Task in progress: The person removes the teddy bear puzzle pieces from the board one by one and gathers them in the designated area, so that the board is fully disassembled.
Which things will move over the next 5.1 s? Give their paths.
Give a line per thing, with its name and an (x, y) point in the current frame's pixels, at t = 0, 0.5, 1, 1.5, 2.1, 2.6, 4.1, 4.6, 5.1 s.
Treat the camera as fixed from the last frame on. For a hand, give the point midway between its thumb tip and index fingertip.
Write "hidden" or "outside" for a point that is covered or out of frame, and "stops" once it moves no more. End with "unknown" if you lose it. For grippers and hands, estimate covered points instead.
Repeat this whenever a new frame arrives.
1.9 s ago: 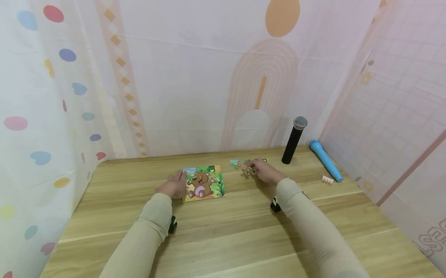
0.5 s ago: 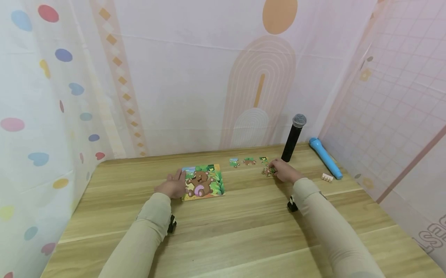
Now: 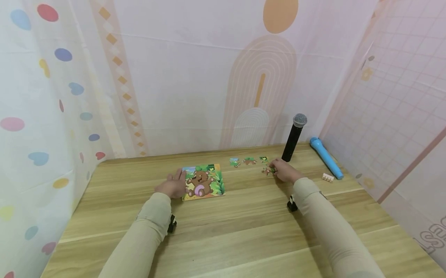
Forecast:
brown puzzle piece with bear face: (203, 180) (203, 180) (203, 180) (203, 180) (203, 180) (203, 179) (204, 176) (212, 176) (226, 176)
right hand: (261, 170) (261, 170) (258, 165) (228, 165) (197, 178) (194, 179) (195, 176) (202, 175) (217, 173)

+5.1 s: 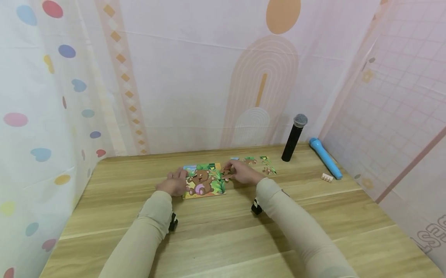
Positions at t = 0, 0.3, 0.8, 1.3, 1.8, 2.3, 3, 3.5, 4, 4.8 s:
brown puzzle piece with bear face: (226, 175) (234, 174) (244, 172) (251, 172) stops
right hand: (218, 172) (225, 170) (235, 170) (243, 169) (245, 170) (244, 168) (216, 167) (194, 176) (187, 178) (185, 176)

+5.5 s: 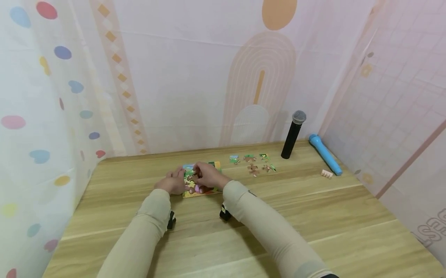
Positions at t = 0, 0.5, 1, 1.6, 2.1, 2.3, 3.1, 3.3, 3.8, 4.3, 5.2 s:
brown and yellow-green puzzle piece with bear arm: (192, 177) (193, 177) (203, 175) (213, 173) (221, 171) (224, 170) (234, 170) (235, 170) stops
right hand: (185, 175) (187, 174) (195, 172) (205, 170) (212, 169) (215, 169) (226, 168) (227, 168) (228, 167) (229, 168) (225, 168)

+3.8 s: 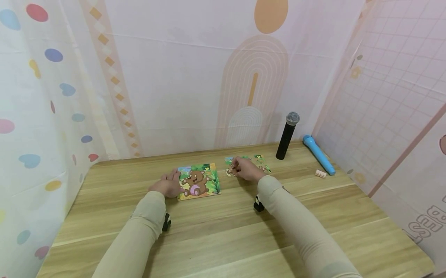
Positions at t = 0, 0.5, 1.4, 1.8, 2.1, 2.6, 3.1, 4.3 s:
right hand: (223, 169) (225, 170) (220, 170) (204, 176) (191, 185) (183, 188) (200, 185) (200, 185)

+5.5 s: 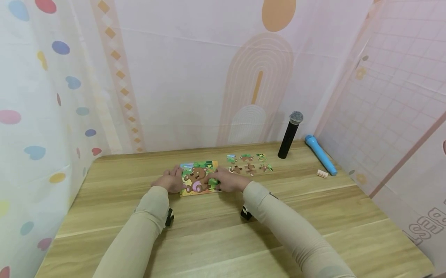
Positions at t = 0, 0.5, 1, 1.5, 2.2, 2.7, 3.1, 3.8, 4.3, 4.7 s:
green leafy corner puzzle piece: (214, 184) (214, 184) (215, 182) (216, 180) (228, 177) (237, 175) (249, 175) (264, 176) (270, 177) (271, 179)
right hand: (200, 185) (200, 184) (202, 180) (208, 175) (219, 172) (228, 172) (239, 171) (254, 172) (259, 173) (261, 175)

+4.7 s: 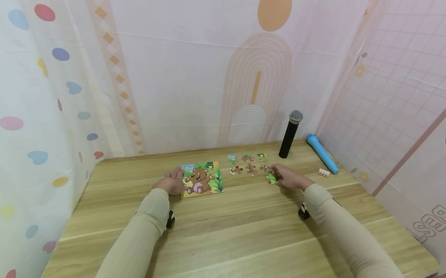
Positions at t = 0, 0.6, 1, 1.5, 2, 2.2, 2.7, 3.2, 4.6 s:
right hand: (262, 175) (262, 175) (263, 175) (247, 167) (213, 174) (203, 178) (196, 184) stops

